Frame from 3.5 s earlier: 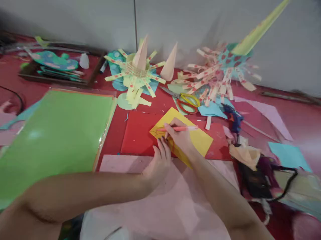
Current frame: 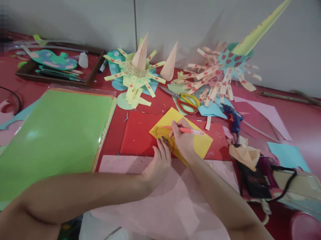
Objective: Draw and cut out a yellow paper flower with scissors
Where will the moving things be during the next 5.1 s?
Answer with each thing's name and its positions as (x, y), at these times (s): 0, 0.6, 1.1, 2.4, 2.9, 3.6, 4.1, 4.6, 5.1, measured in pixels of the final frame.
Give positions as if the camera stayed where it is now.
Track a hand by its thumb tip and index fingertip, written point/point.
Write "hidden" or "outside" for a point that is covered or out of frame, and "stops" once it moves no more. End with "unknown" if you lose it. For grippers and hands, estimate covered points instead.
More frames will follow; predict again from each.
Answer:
yellow paper sheet: (181, 137) (181, 136) (181, 136) (181, 136) (180, 134) (177, 131) (179, 133) (179, 132) (179, 130)
orange-pink pen: (186, 130) (184, 130) (186, 130) (187, 130) (185, 142) (188, 136) (190, 137) (190, 126) (192, 131)
left hand: (167, 156)/(166, 143) (167, 156)/(167, 143) (167, 156)/(166, 142) (167, 156)/(167, 144) (165, 155)/(166, 142) (167, 157)/(175, 145) (169, 156)/(175, 144) (170, 157)/(175, 145) (170, 158)/(170, 148)
right hand: (173, 121)/(175, 131) (173, 122)/(176, 133) (175, 123)/(179, 132) (174, 124)/(180, 132) (181, 136)/(181, 129) (180, 135)/(176, 129) (178, 130)/(173, 120) (186, 117)/(173, 117) (178, 121)/(182, 132)

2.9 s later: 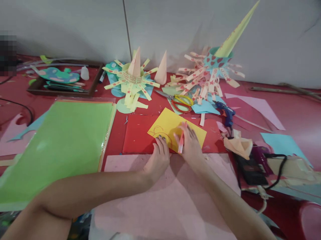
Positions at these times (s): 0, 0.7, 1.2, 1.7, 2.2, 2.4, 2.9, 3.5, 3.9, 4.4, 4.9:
orange-pink pen: (182, 139) (183, 133) (184, 132) (184, 123) (185, 127) (183, 129) stops
left hand: (164, 152)/(164, 141) (166, 154)/(172, 142) (168, 153)/(173, 142) (169, 153)/(173, 142) (168, 154)/(169, 145) stops
right hand: (177, 133)/(177, 127) (176, 133)/(172, 127) (173, 127)/(167, 119) (180, 115)/(169, 117) (172, 120)/(177, 130) (169, 123)/(175, 132) stops

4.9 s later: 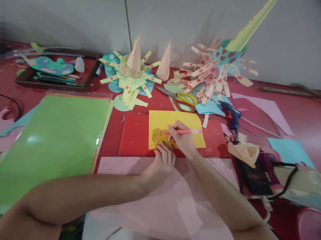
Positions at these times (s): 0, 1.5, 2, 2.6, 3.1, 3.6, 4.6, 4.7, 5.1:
orange-pink pen: (182, 131) (185, 133) (187, 132) (187, 133) (189, 130) (189, 131) (190, 132) (189, 132) (192, 132)
right hand: (168, 125)/(174, 134) (171, 123)/(175, 133) (173, 123)/(177, 133) (173, 123)/(177, 133) (175, 121)/(180, 131) (176, 122)/(181, 132) (178, 122)/(182, 133) (177, 122)/(181, 133) (180, 124)/(186, 133)

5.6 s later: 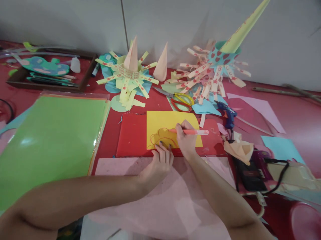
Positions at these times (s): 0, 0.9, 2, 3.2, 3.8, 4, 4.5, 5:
yellow paper sheet: (174, 129) (174, 129) (174, 130) (172, 130) (173, 131) (171, 130) (164, 128) (157, 130)
orange-pink pen: (189, 131) (188, 131) (188, 132) (181, 137) (179, 137) (178, 137) (174, 134) (172, 131)
right hand: (178, 124)/(184, 133) (177, 126)/(184, 133) (177, 127)/(183, 134) (178, 132)/(177, 127) (179, 131)/(175, 127) (181, 132)/(174, 127) (173, 127)/(167, 123) (165, 126)/(161, 123)

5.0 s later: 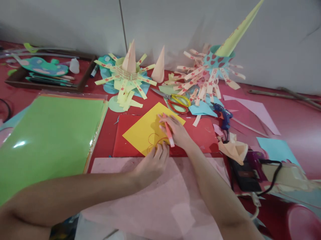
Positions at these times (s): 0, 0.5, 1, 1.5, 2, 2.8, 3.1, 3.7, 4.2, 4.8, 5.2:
orange-pink pen: (168, 131) (187, 126) (175, 130) (175, 130) (180, 129) (176, 131) stops
right hand: (162, 127)/(158, 124) (175, 115)/(169, 114) (161, 124)/(168, 134) (161, 125)/(168, 134) (166, 121)/(171, 131) (162, 124)/(168, 133) (162, 126)/(169, 134) (163, 126)/(169, 135) (162, 124)/(168, 133) stops

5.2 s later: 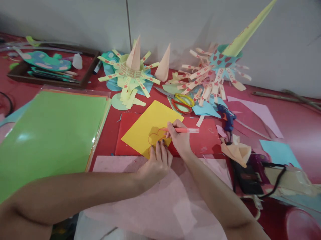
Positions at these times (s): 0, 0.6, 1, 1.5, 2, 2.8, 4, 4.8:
yellow paper sheet: (152, 129) (152, 129) (152, 129) (153, 129) (152, 130) (153, 130) (152, 129) (153, 139)
orange-pink pen: (181, 130) (182, 131) (183, 131) (185, 132) (186, 132) (187, 132) (191, 130) (185, 125)
left hand: (163, 157)/(166, 148) (163, 157)/(165, 147) (163, 157)/(165, 147) (163, 157)/(165, 147) (163, 156)/(165, 147) (163, 156)/(166, 148) (164, 157)/(166, 147) (179, 172)/(177, 151)
right hand: (168, 122)/(172, 131) (170, 123)/(174, 132) (171, 123)/(175, 132) (174, 123)/(177, 132) (174, 124)/(177, 132) (176, 125)/(179, 132) (182, 121)/(183, 118) (173, 120)/(178, 116)

